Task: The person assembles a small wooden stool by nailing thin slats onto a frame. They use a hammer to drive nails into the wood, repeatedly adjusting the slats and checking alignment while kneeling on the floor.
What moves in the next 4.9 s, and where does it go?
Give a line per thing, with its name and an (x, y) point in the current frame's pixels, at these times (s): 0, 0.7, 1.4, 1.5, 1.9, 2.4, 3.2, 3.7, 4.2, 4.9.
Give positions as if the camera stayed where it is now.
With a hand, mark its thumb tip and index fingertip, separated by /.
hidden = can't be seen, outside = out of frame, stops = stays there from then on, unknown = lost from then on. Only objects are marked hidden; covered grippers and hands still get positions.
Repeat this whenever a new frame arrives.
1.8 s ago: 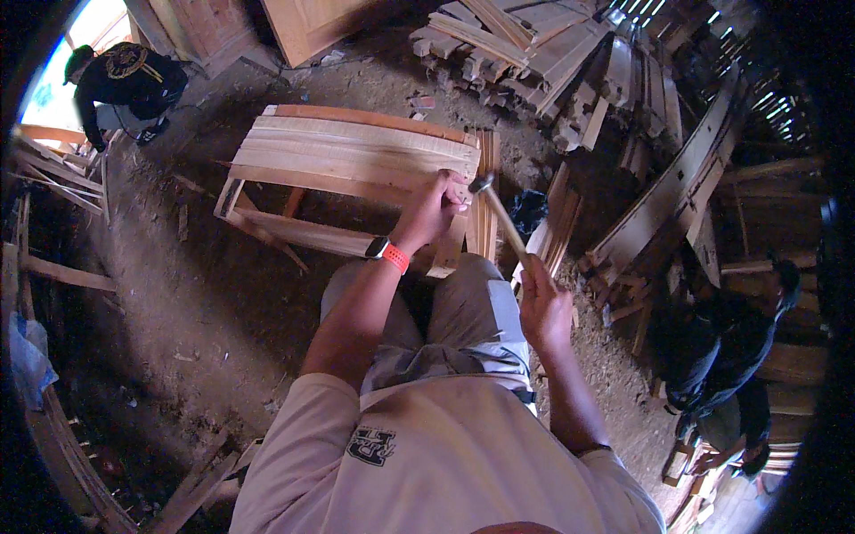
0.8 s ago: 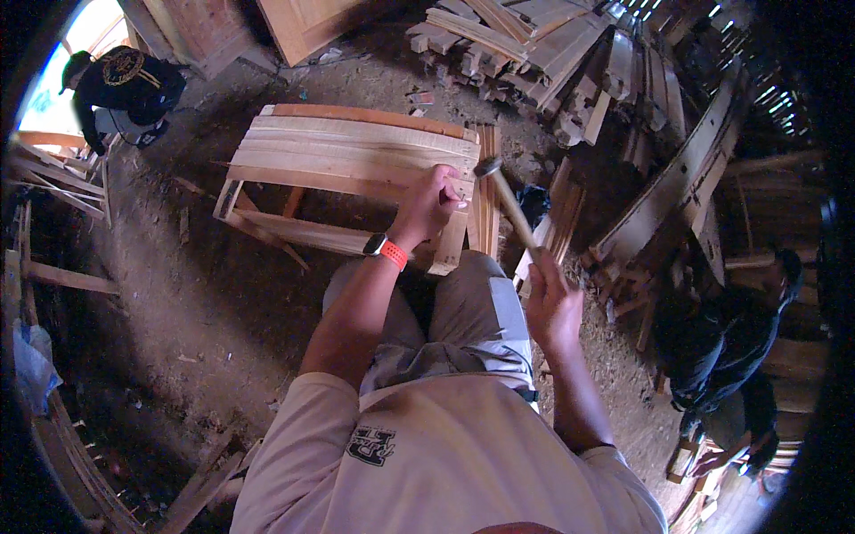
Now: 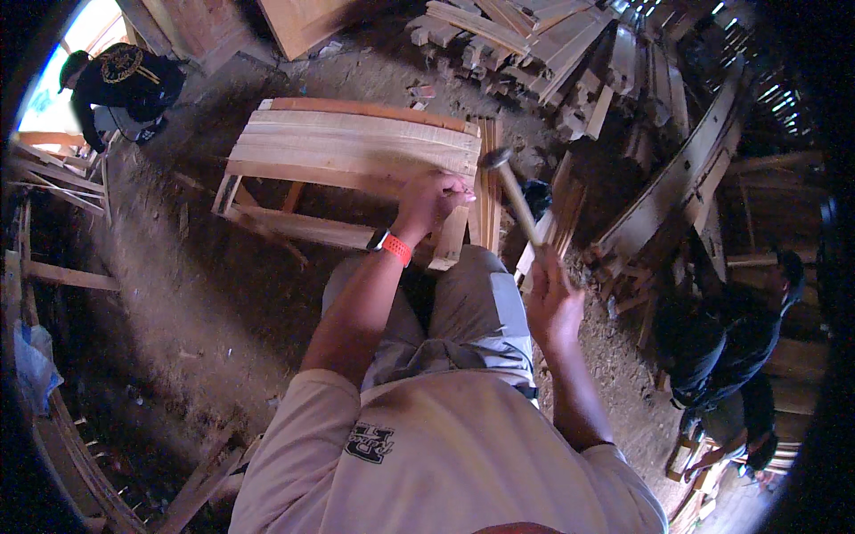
wooden-handled hammer: (521, 208) (548, 196) (548, 212) (514, 217) (506, 219) (546, 205) (529, 229) (505, 211) (547, 198) (558, 203)
left hand: (473, 197)/(463, 194) (470, 196)/(464, 194) (469, 195)/(465, 192) (472, 196)/(469, 193) (473, 197)/(468, 195) (473, 195)/(464, 194) (394, 191)/(416, 149) (393, 173)/(408, 138) stops
right hand: (536, 266)/(539, 248) (545, 264)/(553, 244) (547, 272)/(560, 248) (535, 271)/(543, 249) (530, 271)/(535, 249) (547, 268)/(556, 243) (540, 283)/(545, 271) (528, 263)/(531, 249) (544, 267)/(554, 248) (547, 270)/(556, 251)

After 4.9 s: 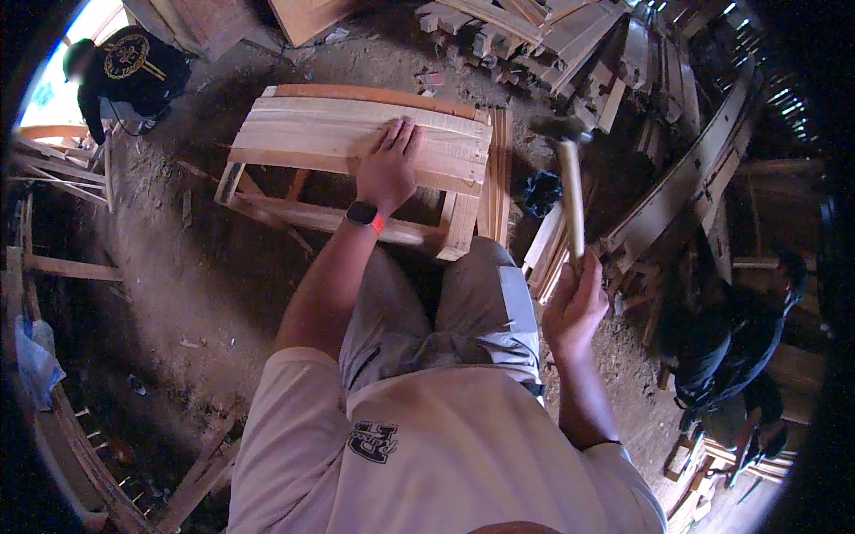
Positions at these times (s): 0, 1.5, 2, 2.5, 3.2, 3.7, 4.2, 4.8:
wooden-handled hammer: (573, 198) (542, 206) (505, 213) (510, 206) (499, 219) (534, 209) (548, 331) (539, 334)
left hand: (409, 163)/(419, 128) (410, 162)/(423, 128) (413, 158)/(423, 129) (413, 156)/(421, 125) (410, 158)/(421, 126) (409, 159)/(420, 129) (402, 168)/(419, 130) (463, 217)/(438, 216)
right hand: (558, 267)/(569, 248) (548, 268)/(553, 247) (540, 269)/(542, 250) (544, 265)/(547, 248) (530, 266)/(530, 249) (552, 270)/(556, 252) (538, 347)/(532, 352) (533, 338)/(535, 342)

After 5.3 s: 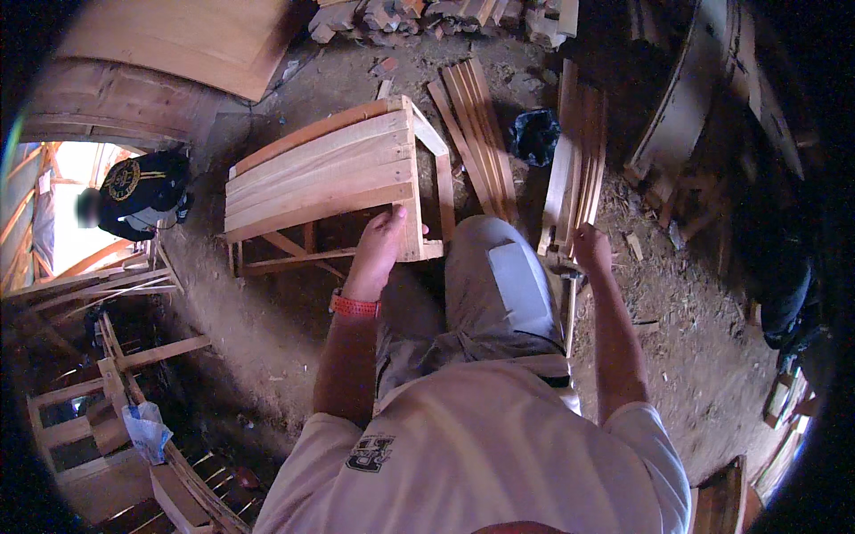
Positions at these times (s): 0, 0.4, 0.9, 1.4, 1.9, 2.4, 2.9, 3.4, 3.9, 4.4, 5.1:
wooden-handled hammer: (570, 310) (570, 310) (570, 310) (570, 310) (570, 310) (570, 310) (570, 310) (570, 310) (577, 301) (592, 283) (573, 286)
small metal nail: hidden hidden hidden hidden hidden (481, 306) (456, 320) (384, 272) (388, 192) (395, 207) (390, 273)
left hand: (402, 205)/(416, 217) (406, 205)/(415, 217) (414, 222)/(416, 226) (419, 226)/(421, 240) (377, 238)/(391, 235) (464, 331)/(465, 313) (454, 327)/(453, 317) (380, 272)/(383, 269) (388, 191)/(385, 190) (395, 213)/(392, 209) (382, 271)/(383, 265)
right hand: (575, 230)/(577, 235) (565, 232)/(572, 230) (545, 152)/(541, 142) (550, 147)/(552, 151) (556, 136)/(554, 133) (494, 315)/(503, 284) (515, 291)/(525, 277) (579, 295)/(585, 305) (573, 298)/(576, 293) (592, 293)/(596, 290) (545, 204)/(563, 207)

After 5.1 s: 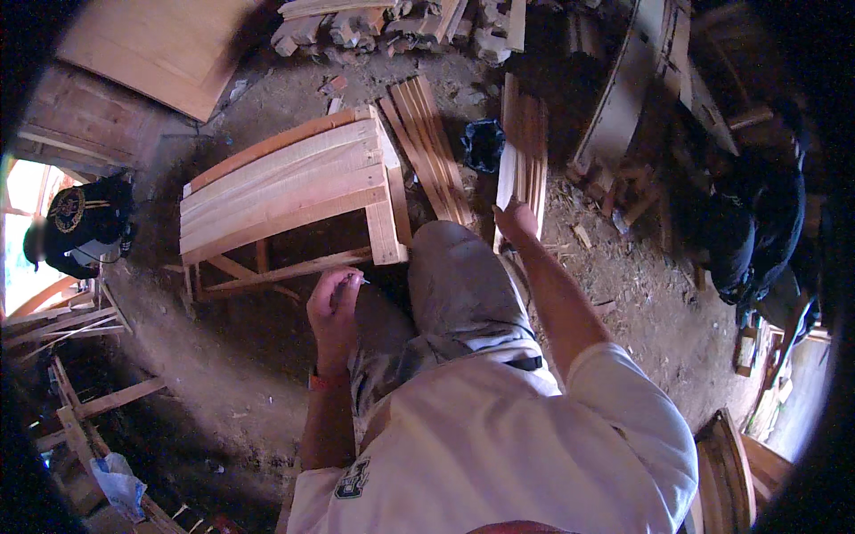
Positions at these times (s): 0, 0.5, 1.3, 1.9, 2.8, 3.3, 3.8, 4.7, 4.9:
thin pale wooden slat: (508, 158) (530, 164) (510, 160) (527, 185) (543, 186) (564, 175) (404, 110) (273, 242) (272, 241)
small metal nail: (363, 280) (357, 282) (367, 283) (372, 296) (358, 298) (374, 294) (351, 295) (258, 264) (261, 263)
left hand: (355, 279)/(356, 273) (347, 281)/(352, 280) (355, 280)/(360, 280) (357, 293)/(365, 291) (339, 309)/(346, 307) (360, 296)/(366, 287) (340, 298)/(341, 286) (253, 264)/(251, 259) (257, 262)/(254, 258)
right hand: (494, 209)/(510, 210) (522, 214)/(530, 213) (494, 232)/(500, 234) (521, 239)/(516, 244) (517, 234)/(530, 239) (567, 234)/(564, 238) (524, 239)/(519, 219) (382, 229)/(369, 211) (379, 228)/(368, 213)

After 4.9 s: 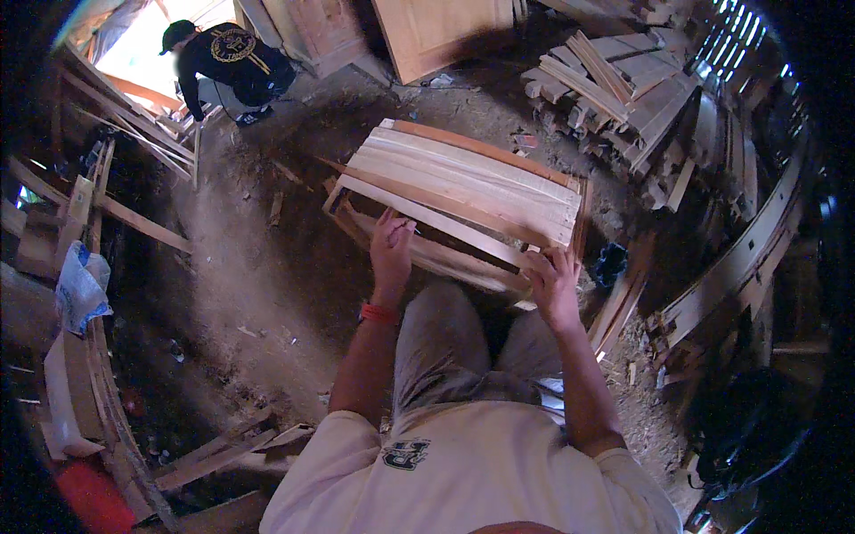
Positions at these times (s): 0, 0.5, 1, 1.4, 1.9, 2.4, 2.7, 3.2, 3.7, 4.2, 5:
small metal nail: (413, 230) (417, 231) (414, 232) hidden hidden hidden hidden hidden hidden (530, 257) (548, 247)
left hand: (412, 226)/(408, 222) (415, 230)/(411, 226) (409, 228)/(407, 226) (404, 222)/(405, 222) (403, 231)/(407, 228) (327, 189)/(329, 188) (340, 183)/(332, 183) (331, 175)/(326, 176) (322, 178)/(319, 176) (527, 251)/(522, 247) (545, 245)/(543, 242)
right hand: (532, 273)/(533, 256) (531, 271)/(531, 254) (535, 268)/(559, 263) (539, 265)/(553, 270) (537, 269)/(543, 266) (541, 265)/(554, 269) (542, 264)/(552, 271) (540, 266)/(549, 263) (538, 263)/(552, 262) (571, 397)/(582, 398) (574, 396)/(578, 391)

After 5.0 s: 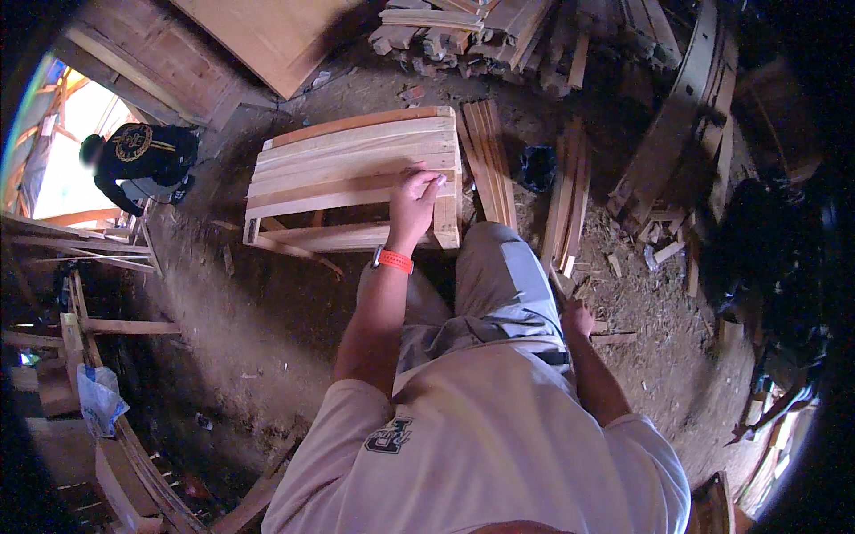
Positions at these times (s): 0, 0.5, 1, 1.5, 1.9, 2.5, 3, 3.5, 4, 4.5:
wooden-handled hammer: (562, 299) (572, 297) (591, 295) (490, 200) (467, 194) (468, 175) (470, 197) (518, 209) (502, 211) (502, 219)
left hand: (440, 179)/(437, 178) (440, 181)/(438, 179) (445, 182)/(441, 180) (448, 183)/(446, 179) (448, 186)/(450, 181) (449, 187)/(448, 182) (448, 189)/(448, 182) (412, 208)/(411, 164) (401, 188)/(407, 152) (403, 187)/(408, 152)
right hand: (567, 311)/(569, 305) (566, 303)/(571, 300) (600, 311)/(603, 307) (531, 243)/(530, 221) (513, 229)/(514, 210) (517, 221)/(518, 200) (518, 231)/(518, 212) (545, 251)/(550, 235) (532, 247)/(536, 233) (530, 256)/(535, 243)

